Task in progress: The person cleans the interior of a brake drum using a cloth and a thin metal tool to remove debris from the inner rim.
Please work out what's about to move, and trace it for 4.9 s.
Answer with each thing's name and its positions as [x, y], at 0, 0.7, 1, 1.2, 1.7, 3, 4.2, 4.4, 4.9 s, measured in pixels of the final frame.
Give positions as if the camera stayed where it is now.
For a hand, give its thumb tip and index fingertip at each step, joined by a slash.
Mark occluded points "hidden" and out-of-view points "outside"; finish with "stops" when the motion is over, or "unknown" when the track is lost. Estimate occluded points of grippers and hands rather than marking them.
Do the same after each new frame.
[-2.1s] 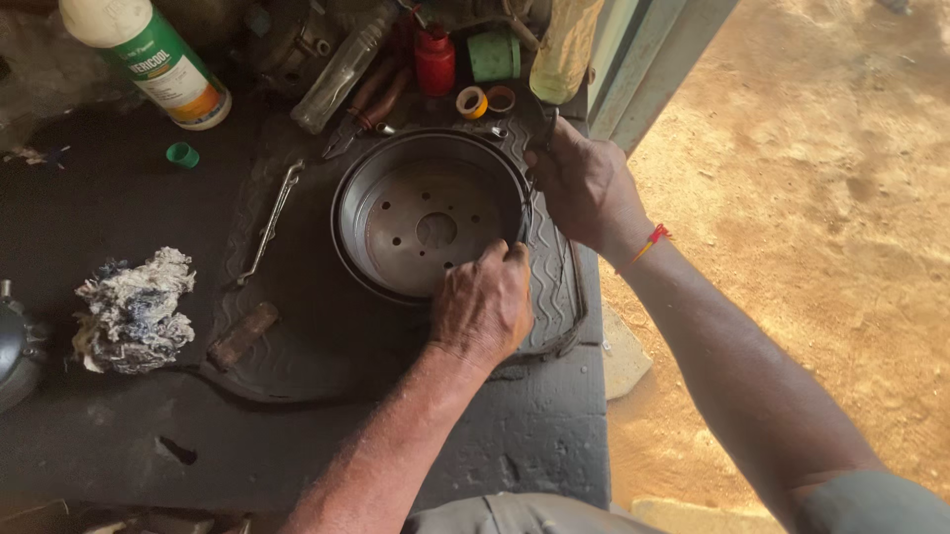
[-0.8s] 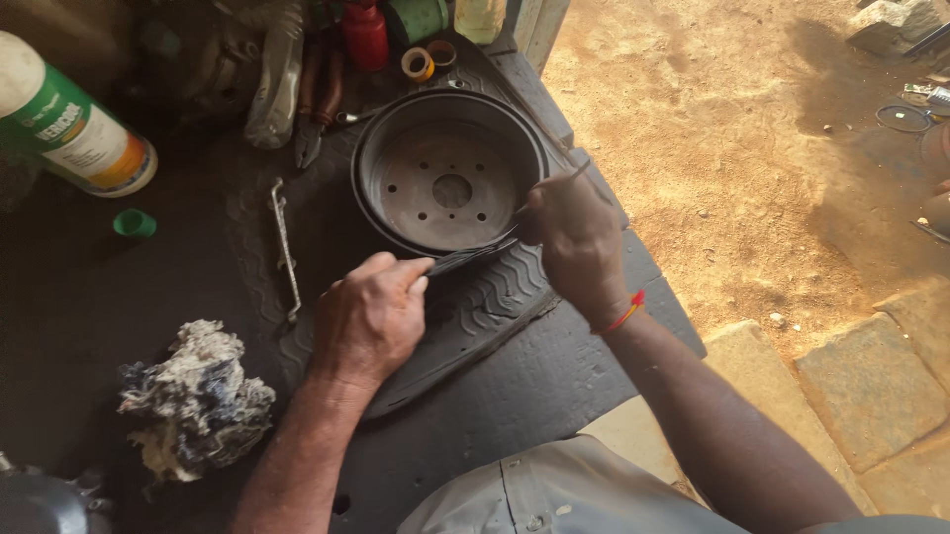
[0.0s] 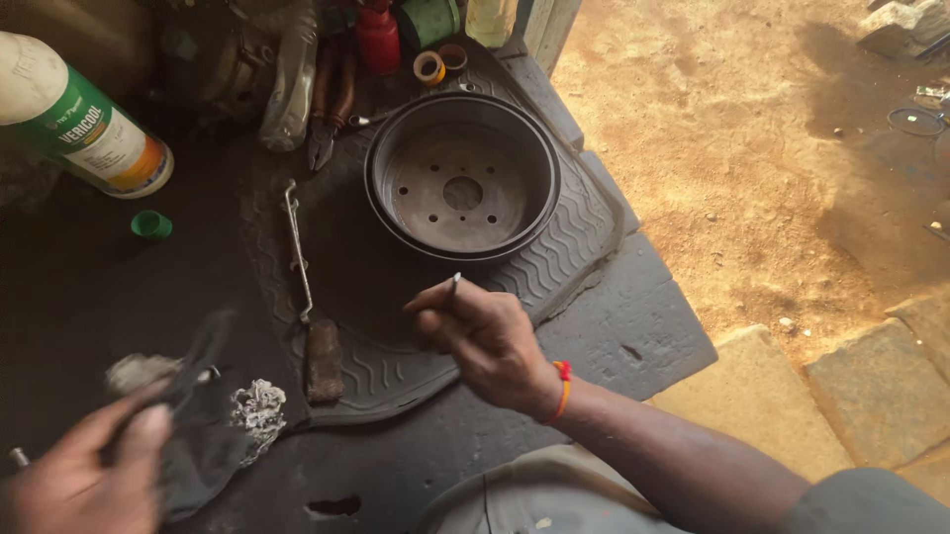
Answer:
dark cloth strip: [186, 415] [530, 306] [537, 222] [528, 210] [534, 198] [489, 246] [440, 250] stops
thin metal tool with looped end: [450, 297] [563, 275] [563, 196] [554, 179] [608, 158] [535, 172] [489, 220] [487, 221] [491, 239]
left hand: [164, 416]/[163, 394] [510, 325]/[516, 295] [532, 262]/[527, 232] [525, 237]/[520, 226] [526, 239]/[524, 223] [459, 274]/[451, 258] [407, 260]/[402, 246] [409, 262]/[402, 249] [402, 256]/[399, 244]
right hand: [425, 317]/[412, 311] [554, 298]/[547, 285] [561, 208]/[556, 195] [552, 191]/[545, 179] [588, 170]/[586, 161] [523, 203]/[529, 191] [485, 237]/[484, 234] [482, 239]/[485, 236] [484, 249]/[480, 246]

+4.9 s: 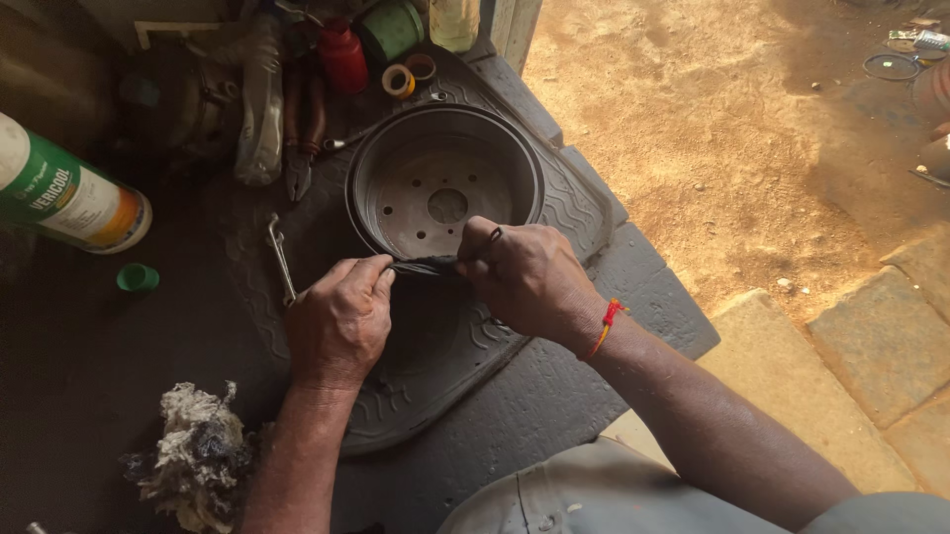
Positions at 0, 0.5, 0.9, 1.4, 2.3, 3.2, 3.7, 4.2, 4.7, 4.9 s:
dark cloth strip: [425, 266] [418, 260] [405, 248] [351, 222] [322, 195] [361, 131] [417, 102] [467, 106] [481, 108] [481, 113]
thin metal tool with looped end: [482, 249] [467, 259] [451, 254] [379, 238] [319, 120] [403, 43] [486, 47] [544, 103] stops
left hand: [389, 273]/[384, 261] [386, 257]/[379, 246] [372, 243]/[367, 235] [334, 216]/[328, 209] [341, 228]/[300, 190] [334, 171]/[316, 141] [369, 206]/[335, 175] [369, 203]/[338, 176] [369, 200]/[343, 171] [366, 191]/[344, 172]
right hand: [476, 261]/[471, 258] [464, 269]/[461, 267] [446, 264]/[444, 261] [381, 247]/[381, 243] [319, 141]/[317, 126] [392, 80]/[408, 73] [478, 66]/[488, 70] [528, 120]/[536, 120] [527, 118]/[546, 109] [528, 123]/[535, 120]

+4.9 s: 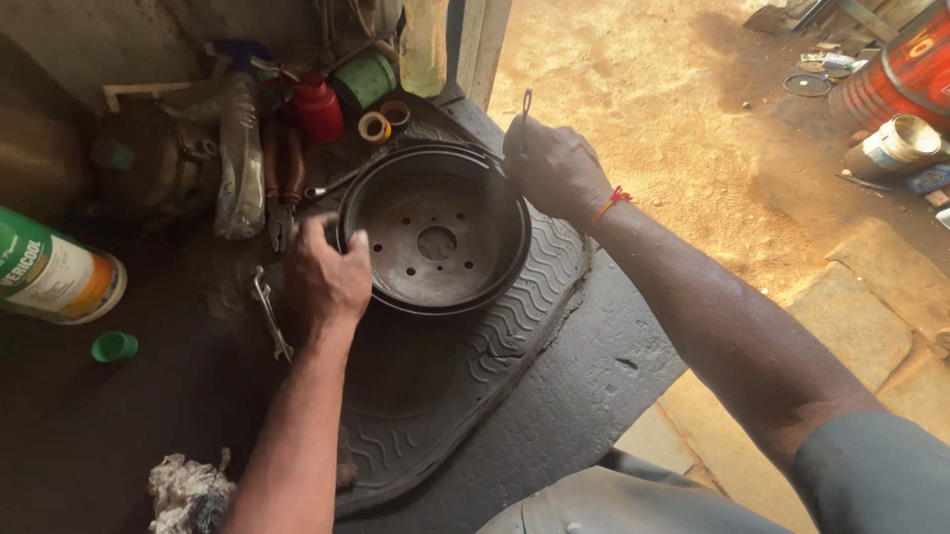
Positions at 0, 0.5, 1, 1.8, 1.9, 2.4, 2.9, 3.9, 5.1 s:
round metal brake drum: [435, 230] [428, 235] [421, 239] [428, 242] [425, 243] [422, 245] [423, 244] [419, 240] [412, 236]
dark cloth strip: [463, 148] [445, 158] [446, 154] [426, 146] [421, 148] [422, 145] [433, 142] [489, 155] [514, 262]
thin metal tool with looped end: [522, 129] [508, 131] [496, 128] [469, 114] [467, 118] [473, 120] [473, 126] [510, 173] [537, 179]
left hand: [357, 233]/[333, 216] [345, 221]/[326, 197] [334, 237]/[311, 216] [337, 269]/[311, 225] [335, 272]/[311, 226] [331, 270]/[310, 229] [337, 261]/[315, 224] [336, 257]/[315, 227] [327, 251]/[315, 233]
right hand: [509, 153]/[515, 150] [499, 174]/[504, 174] [496, 160]/[490, 153] [465, 146]/[484, 145] [463, 144]/[485, 146] [469, 115]/[472, 150] [473, 123]/[476, 155] [502, 168]/[510, 200] [535, 148]/[518, 194]

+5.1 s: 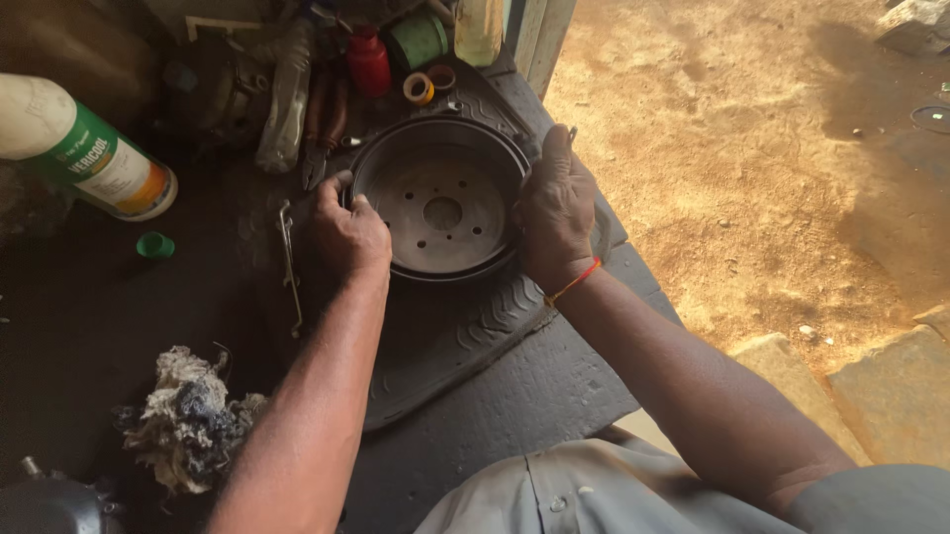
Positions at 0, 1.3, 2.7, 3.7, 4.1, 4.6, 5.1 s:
dark cloth strip: [520, 237] [266, 281] stops
thin metal tool with looped end: [558, 160] [610, 238] [626, 207] [585, 174] [569, 180] [581, 188] [572, 198]
left hand: [358, 197]/[351, 178] [450, 230]/[439, 207] [371, 313]/[333, 272] [434, 317]/[368, 271] stops
right hand: [561, 129]/[537, 173] [664, 198]/[628, 223] [596, 213]/[593, 209] [552, 188]/[559, 186] [541, 197]/[543, 200] [550, 201]/[553, 200] [547, 206]/[553, 210]

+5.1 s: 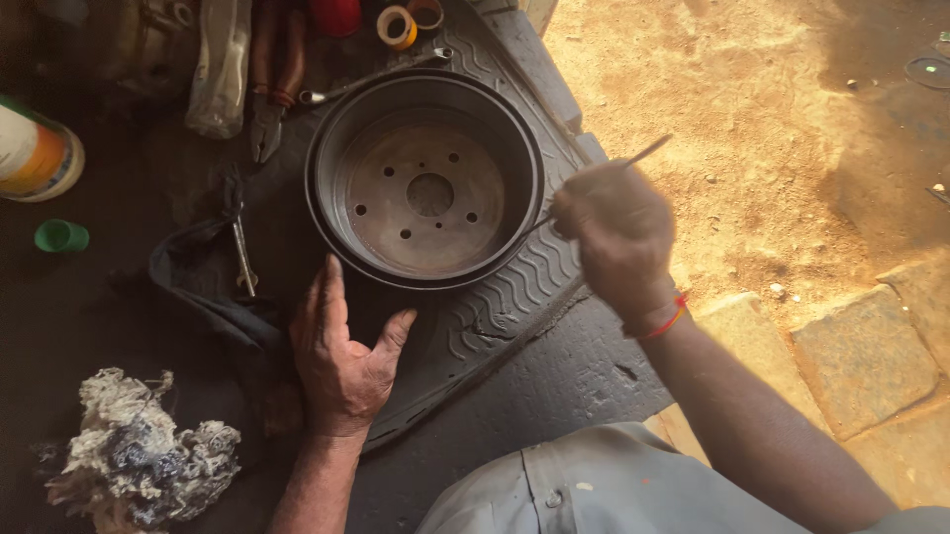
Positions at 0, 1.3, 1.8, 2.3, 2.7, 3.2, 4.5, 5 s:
thin metal tool with looped end: [597, 182] [577, 147] [566, 161] [532, 204] [498, 218] [510, 257] [467, 291] [484, 308]
left hand: [414, 316]/[331, 257] [416, 316]/[336, 261] [421, 318]/[341, 262] [423, 315]/[342, 262] [417, 315]/[337, 260] [458, 300]/[293, 247] [431, 287]/[298, 239] [432, 283]/[303, 237]
right hand: [564, 190]/[570, 195] [543, 187]/[541, 184] [532, 198]/[538, 197] [493, 237]/[501, 224] [461, 243]/[473, 240] [470, 279]/[467, 273] [432, 304]/[425, 285] [433, 305]/[420, 283]

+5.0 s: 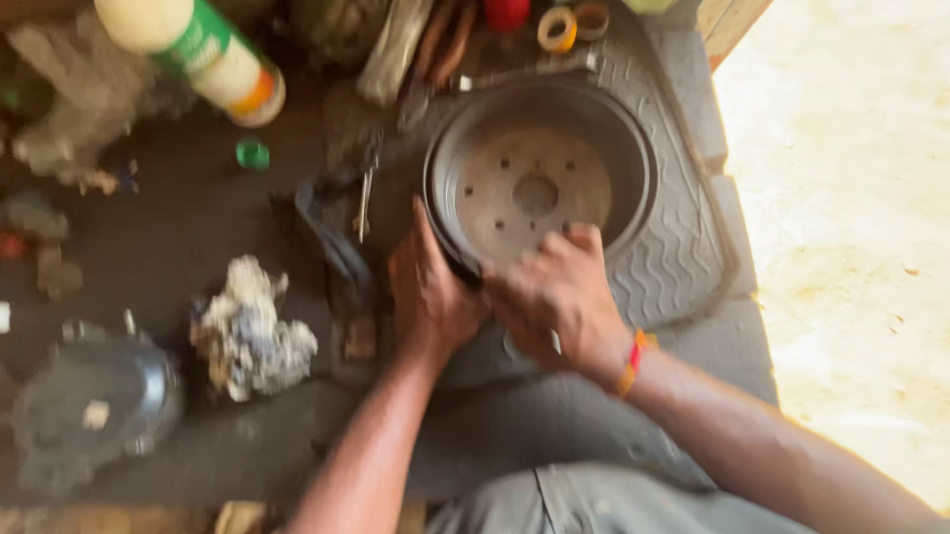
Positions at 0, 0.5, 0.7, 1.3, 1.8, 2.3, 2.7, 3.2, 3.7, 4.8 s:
round metal brake drum: [539, 182] [540, 186] [596, 194] [588, 187] [589, 197] stops
thin metal tool with looped end: [527, 311] [557, 265] [710, 217] [700, 288] [642, 286] [595, 292] [583, 275] [575, 292] [552, 272] [498, 271]
left hand: [507, 277]/[415, 205] [521, 296]/[412, 196] [525, 302]/[429, 200] [526, 311]/[452, 208] [528, 313]/[456, 204] [524, 297]/[462, 205] [528, 293]/[467, 203] [526, 297]/[463, 207] [529, 297]/[470, 210] [511, 276]/[471, 208]
right hand: [483, 291]/[478, 269] [541, 260]/[560, 267] [653, 195]/[656, 203] [651, 303]/[650, 285] [602, 306]/[597, 288] [550, 297]/[552, 285] [548, 288]/[553, 277] [544, 300]/[544, 287] [522, 277]/[524, 266] [489, 266]/[500, 263]

